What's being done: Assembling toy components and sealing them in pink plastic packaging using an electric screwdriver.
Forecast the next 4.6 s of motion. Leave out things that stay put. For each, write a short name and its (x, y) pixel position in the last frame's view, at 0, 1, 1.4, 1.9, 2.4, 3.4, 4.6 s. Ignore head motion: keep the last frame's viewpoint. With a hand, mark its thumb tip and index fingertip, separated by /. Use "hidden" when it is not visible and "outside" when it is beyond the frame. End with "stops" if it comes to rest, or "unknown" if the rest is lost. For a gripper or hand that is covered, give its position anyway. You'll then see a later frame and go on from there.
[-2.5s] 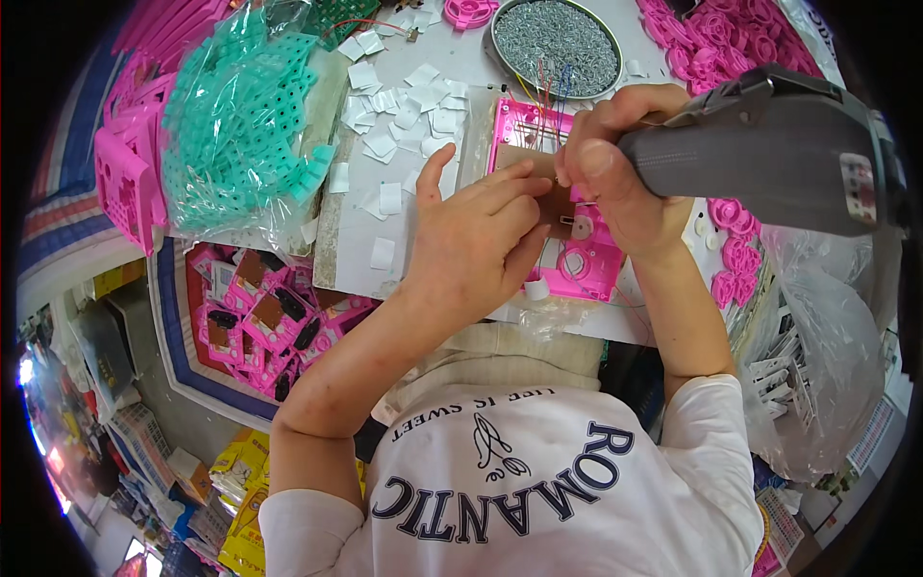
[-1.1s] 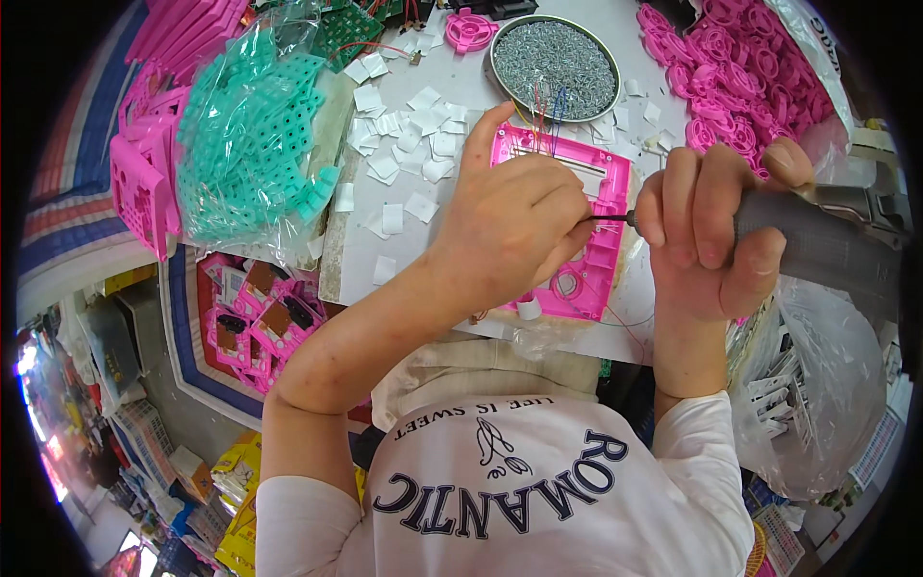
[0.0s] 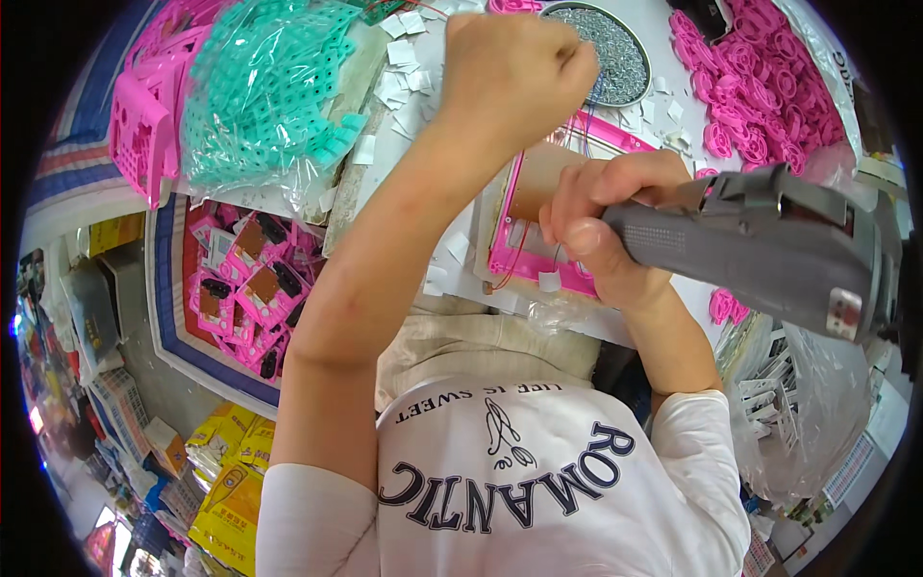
grey electric screwdriver: (750, 248) (791, 190) (736, 119) (761, 96) (854, 145) stops
white adhesive square: (549, 281) (549, 281) (549, 281) (558, 264) (549, 229) (548, 222) (555, 223)
left hand: (584, 65)/(560, 77) (540, 227)/(534, 205) (531, 249)/(529, 221) (546, 277)/(557, 256) (540, 230)/(546, 222) stops
right hand: (554, 234)/(594, 175) (666, 166)/(679, 60) (538, 117)/(564, 75) (690, 136)/(735, 46) (568, 218)/(574, 210) (564, 228)/(574, 225) (569, 219)/(573, 208)

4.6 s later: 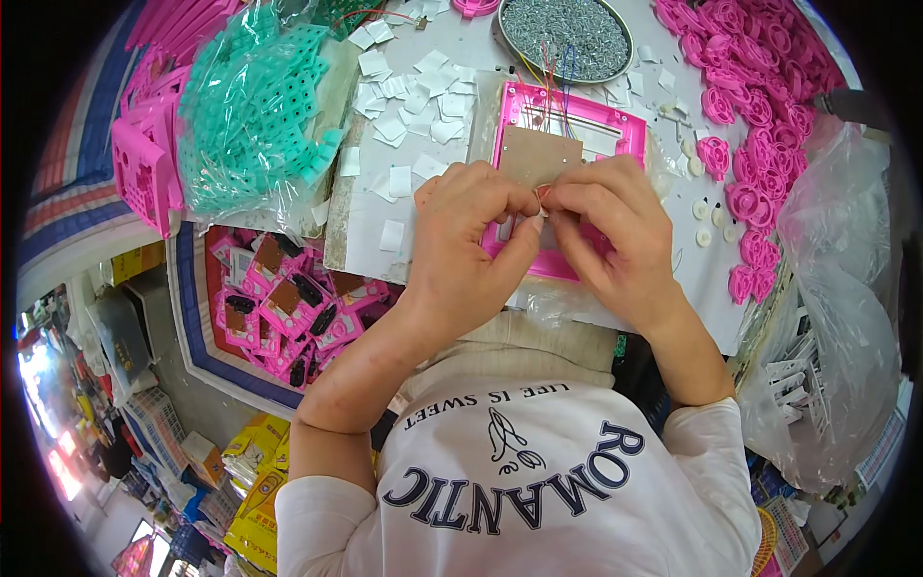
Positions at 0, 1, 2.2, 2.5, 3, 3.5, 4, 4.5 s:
brass buzzer disc: (544, 199) (525, 237) (511, 228) (508, 226) (509, 220) hidden hidden hidden
red wire with spring contact: hidden (493, 277) (483, 271) (467, 208) (465, 190) (544, 219) (581, 260) (586, 271)
left hand: (524, 222)/(526, 215) (523, 219)/(531, 198) (475, 263)/(464, 250) (458, 215)/(445, 232) (481, 181)/(493, 205) (531, 248)/(537, 233) (580, 234)/(588, 216) (601, 211)/(622, 176)
right hand: (557, 207)/(557, 195) (549, 257)/(543, 238) (537, 270)/(527, 239) (527, 268)/(521, 221) (531, 287)/(507, 233) (562, 266)/(549, 215) (603, 297)/(607, 274) (607, 294)/(612, 281)

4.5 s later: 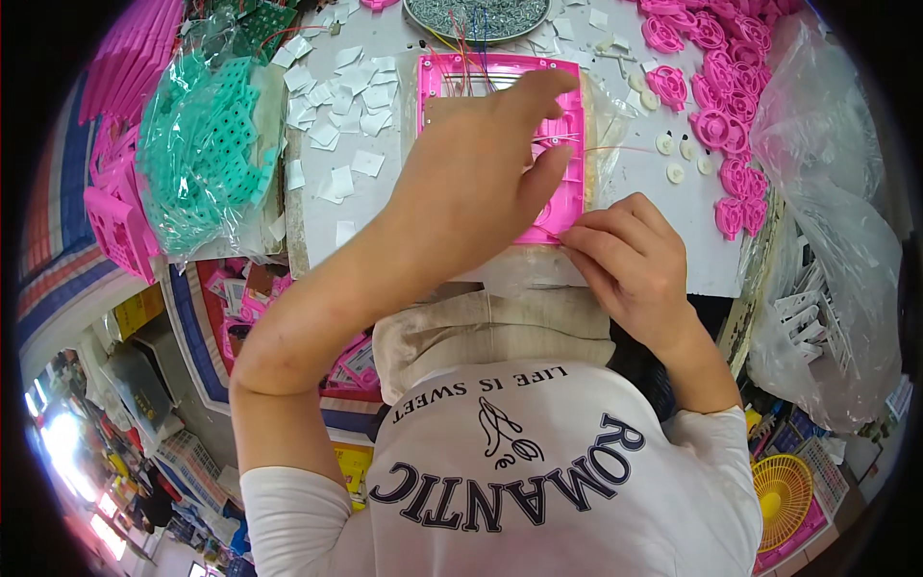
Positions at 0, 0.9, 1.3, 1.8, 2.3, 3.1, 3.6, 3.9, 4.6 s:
red wire with spring contact: (545, 232) (556, 237) (555, 237) (534, 229) (511, 221) stops
left hand: (545, 165)/(558, 123) (521, 263)/(545, 235) (519, 278)/(546, 244) (505, 210)/(515, 186) (485, 71)/(480, 51) (484, 72)/(482, 62) (490, 88)/(488, 79) (505, 108)/(503, 96) (511, 110)/(510, 102)
right hand: (573, 251)/(573, 237) (564, 248)/(570, 234) (591, 243)/(575, 213) (504, 78)/(523, 80) (503, 134)/(483, 116) (536, 115)/(535, 105) (547, 141)/(550, 133) (540, 159)/(542, 152) (545, 148)/(546, 133)

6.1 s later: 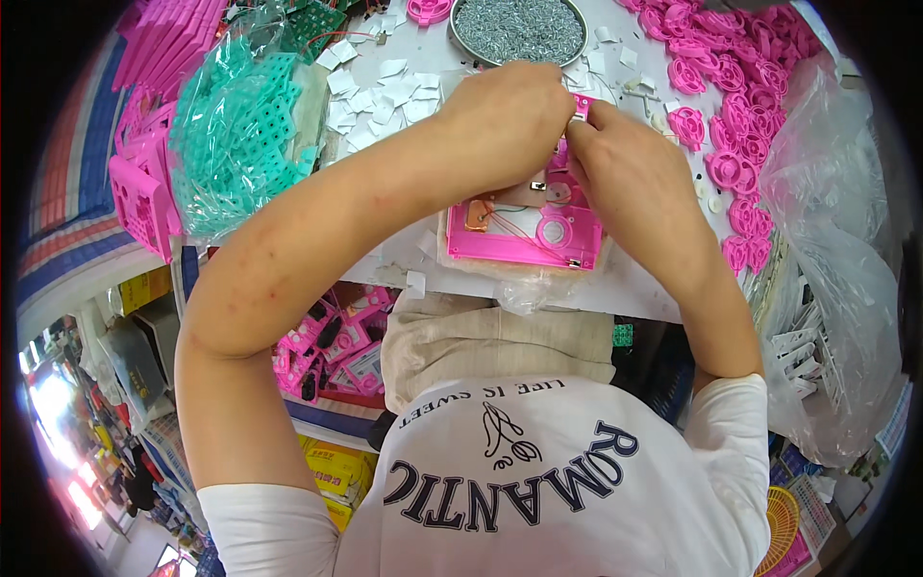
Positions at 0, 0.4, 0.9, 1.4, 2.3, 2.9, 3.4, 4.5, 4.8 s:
black plastic cover piece: hidden hidden hidden hidden hidden hidden hidden (523, 148) (535, 162)
left hand: (538, 134)/(537, 120) (543, 132)/(541, 118) (542, 128)/(541, 118) (545, 120)/(537, 114) (510, 91)/(508, 73) (510, 121)/(509, 111) (506, 128)/(501, 119) (489, 120)/(487, 112) (489, 125)/(490, 114)
right hand: (583, 159)/(587, 152) (564, 148)/(572, 136) (564, 146)/(572, 134) (570, 181)/(558, 146) (543, 92)/(537, 68) (555, 124)/(530, 85) outside (502, 179)/(499, 81) (562, 197)/(556, 111)

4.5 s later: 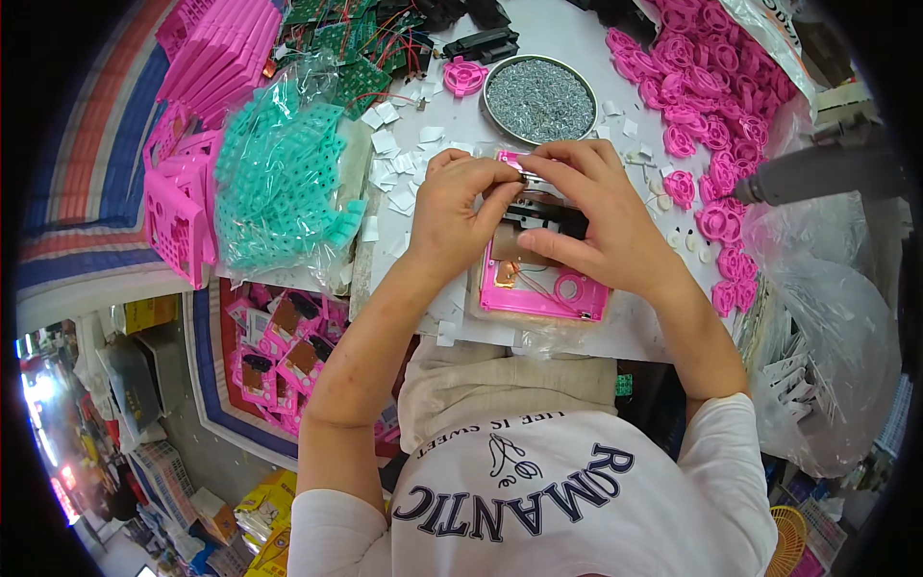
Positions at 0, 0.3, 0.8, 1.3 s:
right hand: (530, 242)/(531, 158) (577, 258)/(575, 185) (580, 240)/(585, 184) (572, 236)/(570, 174)

